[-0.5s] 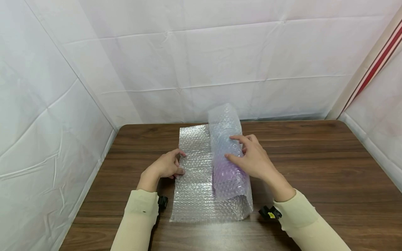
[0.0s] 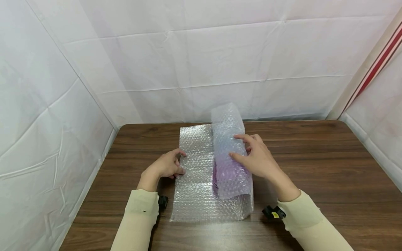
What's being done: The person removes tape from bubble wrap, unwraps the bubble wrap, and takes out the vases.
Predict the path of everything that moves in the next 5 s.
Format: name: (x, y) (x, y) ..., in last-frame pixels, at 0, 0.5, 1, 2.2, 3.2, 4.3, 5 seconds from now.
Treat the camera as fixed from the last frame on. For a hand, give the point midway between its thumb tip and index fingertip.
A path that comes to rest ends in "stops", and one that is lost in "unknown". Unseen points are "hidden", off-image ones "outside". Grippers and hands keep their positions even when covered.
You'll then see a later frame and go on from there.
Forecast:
clear bubble wrap sheet: (214, 169) (215, 169) (217, 169) (219, 168) (221, 168) (224, 168) (225, 168)
right hand: (233, 144) (237, 143) (240, 144) (246, 146) (251, 148) (256, 144) (257, 143)

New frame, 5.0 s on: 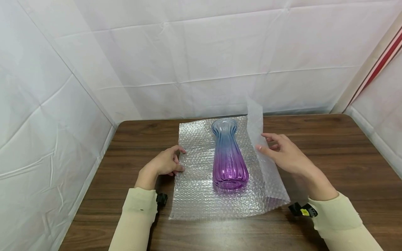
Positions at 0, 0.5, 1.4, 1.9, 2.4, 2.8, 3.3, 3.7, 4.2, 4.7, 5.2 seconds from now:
right hand: (258, 139) (259, 138) (263, 137) (266, 138) (268, 141) (269, 142) (270, 143) (270, 144) (272, 145) (272, 147) (274, 148)

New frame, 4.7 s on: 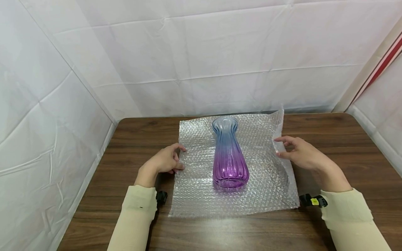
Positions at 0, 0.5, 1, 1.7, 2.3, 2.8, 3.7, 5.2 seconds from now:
clear bubble wrap sheet: (232, 164) (233, 163) (234, 164) (235, 163) (236, 164) (237, 163) (239, 162) (243, 163)
right hand: (273, 146) (275, 147) (277, 148) (280, 145) (284, 146) (284, 146) (288, 149) (295, 150)

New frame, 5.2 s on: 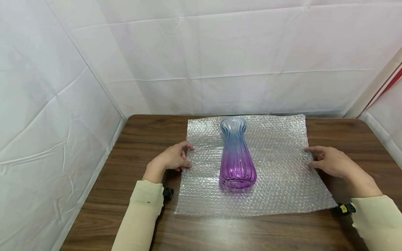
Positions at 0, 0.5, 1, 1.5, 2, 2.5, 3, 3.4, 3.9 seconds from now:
left hand: (195, 156) (195, 156) (194, 156) (193, 149) (192, 142) (195, 138) (199, 134) (203, 133) (209, 132)
right hand: (305, 154) (305, 155) (307, 156) (309, 150) (303, 144) (293, 143) (284, 140) (275, 140) (267, 139)

